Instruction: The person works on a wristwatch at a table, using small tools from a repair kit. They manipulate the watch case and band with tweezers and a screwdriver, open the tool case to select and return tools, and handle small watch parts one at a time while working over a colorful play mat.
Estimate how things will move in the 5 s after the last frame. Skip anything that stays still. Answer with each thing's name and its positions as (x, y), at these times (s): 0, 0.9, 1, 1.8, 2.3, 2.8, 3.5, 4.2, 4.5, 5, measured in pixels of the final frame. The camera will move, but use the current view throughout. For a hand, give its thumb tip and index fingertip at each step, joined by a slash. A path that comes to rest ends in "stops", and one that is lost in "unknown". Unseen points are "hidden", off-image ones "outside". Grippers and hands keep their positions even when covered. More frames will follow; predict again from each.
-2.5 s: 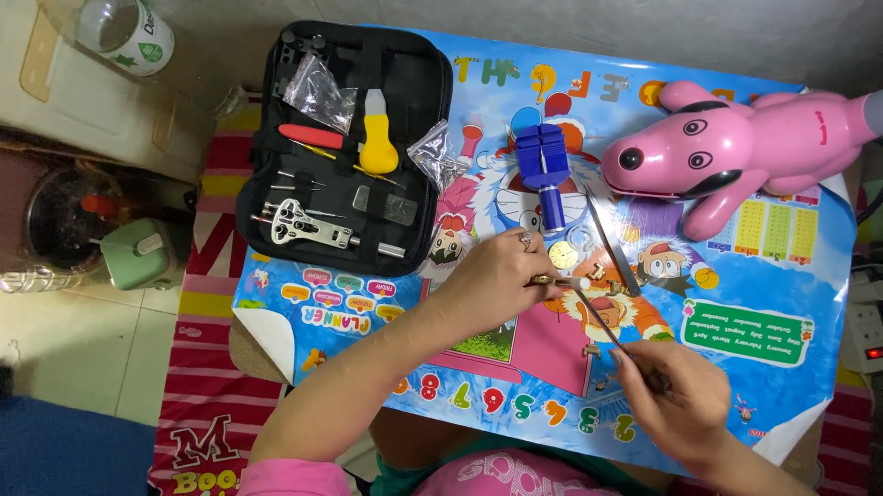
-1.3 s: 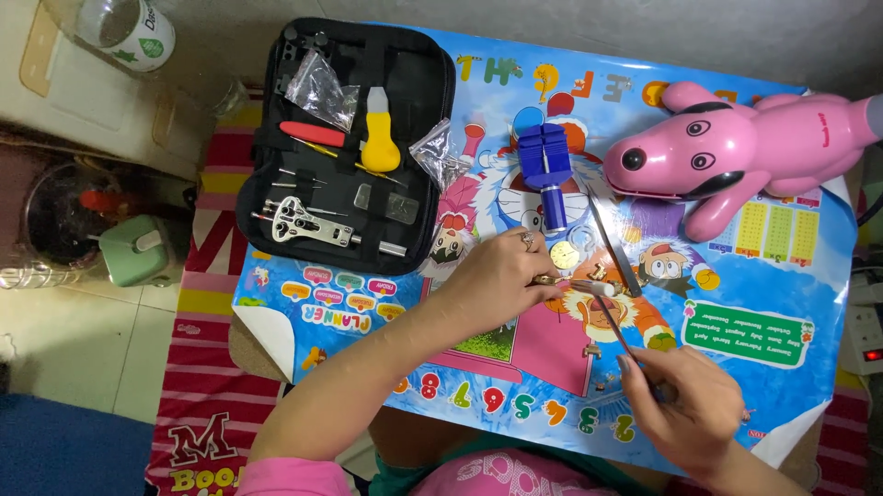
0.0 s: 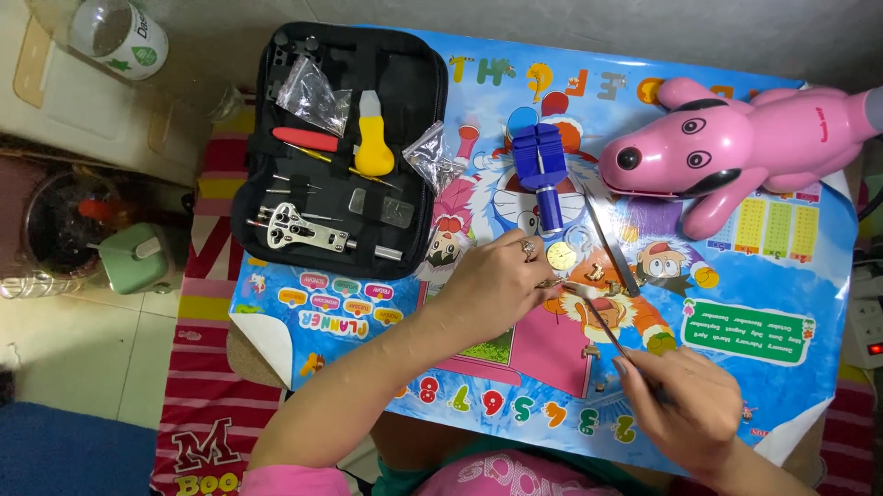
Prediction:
small metal hammer: (615, 342) (609, 337) (612, 336) (680, 294) (672, 278) stops
right hand: (618, 359)/(625, 353) (614, 354)/(617, 345) (618, 354)/(623, 346) (687, 301)/(692, 300) (621, 298)/(616, 301) (590, 276)/(584, 257) (588, 293)/(579, 294) (581, 289)/(574, 279) stops

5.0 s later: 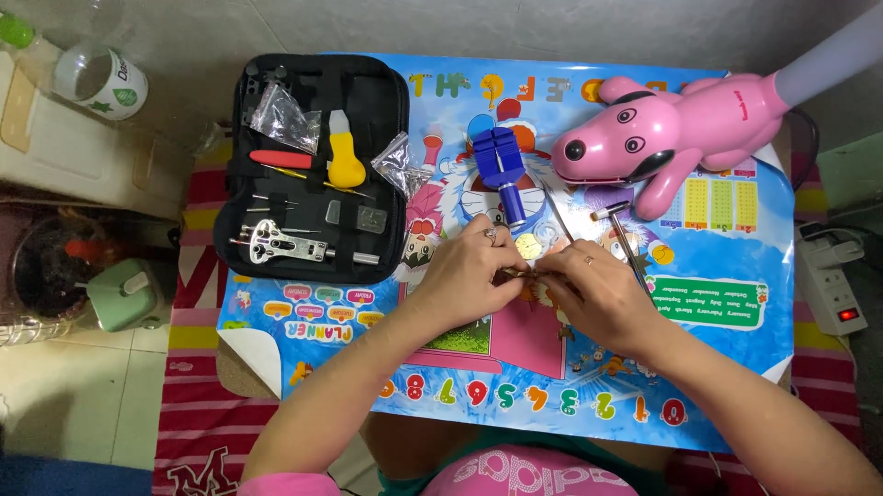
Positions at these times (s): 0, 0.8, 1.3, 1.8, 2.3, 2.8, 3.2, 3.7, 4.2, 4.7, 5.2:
small metal hammer: (636, 267) (636, 267) (636, 267) (636, 267) (636, 267) (636, 267) (636, 267) (636, 277) (644, 281) (585, 334) (592, 329)
right hand: (544, 267)/(535, 263) (539, 305)/(535, 306) (524, 303)/(528, 308) (549, 277)/(536, 284) (536, 275)/(520, 254) (524, 270)/(511, 263) (526, 279)/(507, 276) (655, 327)/(656, 297) (655, 328)/(659, 305) (605, 367)/(597, 360) (605, 356)/(603, 349)

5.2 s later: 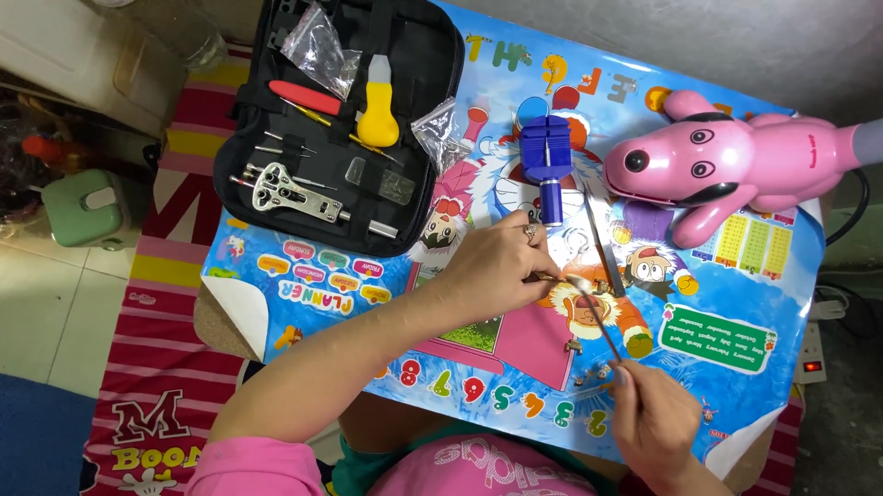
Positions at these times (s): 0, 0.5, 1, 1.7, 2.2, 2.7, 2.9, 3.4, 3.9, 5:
small metal hammer: (610, 342) (627, 339) (668, 308) hidden hidden (668, 305) stops
gold wristwatch: (544, 276) (544, 275) (534, 240) (547, 257) (555, 265) (553, 267) (555, 271) (562, 274) (566, 278) hidden
left hand: (553, 281)/(554, 272) (550, 279)/(552, 272) (548, 248)/(558, 235) (552, 270)/(555, 264) (566, 278)/(565, 275) (570, 280)/(571, 279) (570, 281)/(572, 278) (566, 282)/(571, 276) (567, 286)/(570, 279) (564, 289)/(554, 286)
right hand: (619, 371)/(617, 364) (640, 371)/(638, 364) (673, 340)/(682, 315) (607, 262)/(596, 262) (603, 276)/(588, 265) (590, 282)/(580, 266) (591, 278)/(581, 265) (588, 284)/(580, 272) (587, 284)/(583, 274) (554, 494)/(532, 486)

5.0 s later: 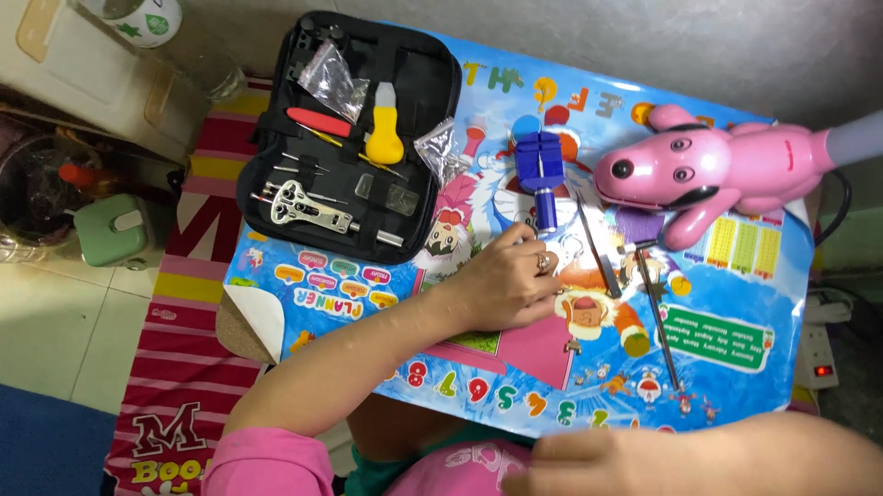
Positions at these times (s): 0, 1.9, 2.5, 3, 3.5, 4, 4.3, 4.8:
gold wristwatch: hidden (409, 142) (358, 347) (341, 350) (372, 340) (366, 331) (360, 340) (354, 344)
black zippered tool case: (353, 135) (353, 135) (348, 151) (395, 201) (362, 205) stops
small clear plastic bag of parts: (333, 80) (333, 80) (333, 80) (333, 80) (333, 80) (333, 80) (333, 80) (381, 161)
silver watch case opener wrench: (313, 211) (313, 211) (313, 211) (313, 211) (369, 275) (388, 275) (391, 302) (391, 302)
left hand: (553, 291)/(544, 289) (392, 121)/(411, 121) (349, 351)/(352, 344) (344, 351)/(347, 348) (376, 340)/(366, 334) (372, 334)/(357, 329) (365, 344)/(355, 335) (362, 348)/(350, 342)
right hand: (543, 486)/(522, 479) outside (413, 308)/(384, 258) (496, 347)/(488, 324) (407, 302)/(392, 275) (414, 301)/(396, 277) (432, 277)/(400, 247) (380, 182)/(369, 139)

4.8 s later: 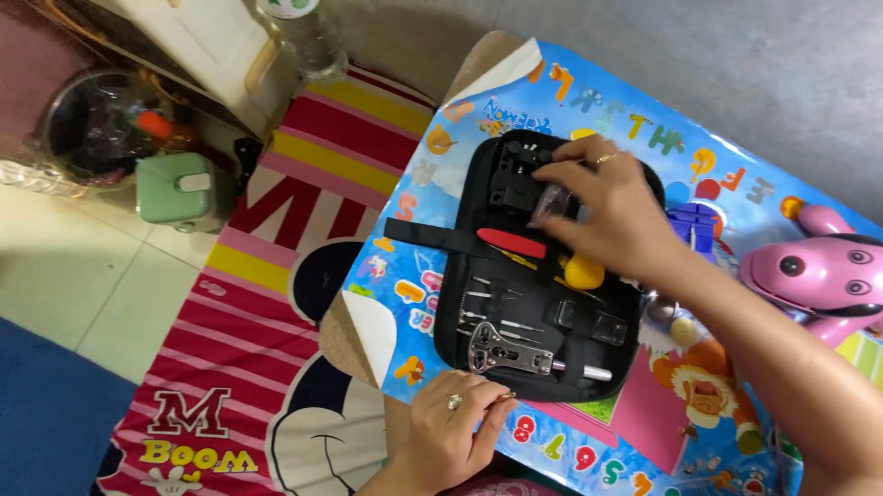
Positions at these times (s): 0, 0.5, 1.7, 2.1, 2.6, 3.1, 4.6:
gold wristwatch: (505, 397) (432, 408) (456, 187) (458, 185) (458, 183) (455, 177) (517, 265)
black zippered tool case: (549, 269) (549, 269) (562, 270) (558, 271) (563, 272) (553, 259) (725, 289)
small clear plastic bag of parts: (552, 204) (616, 175) (585, 169) (586, 161) (689, 265) hidden hidden
left hand: (511, 401)/(503, 394) (457, 407)/(458, 402) (478, 198)/(465, 210) (481, 199)/(464, 208) (472, 198)/(467, 198) (487, 185)/(465, 184) (571, 219)/(562, 184)
right hand: (544, 225)/(552, 181) (636, 177)/(607, 170) (551, 213)/(564, 140) (544, 214)/(557, 144) (685, 278)/(685, 240) (717, 373)/(718, 341) (875, 421)/(857, 411)

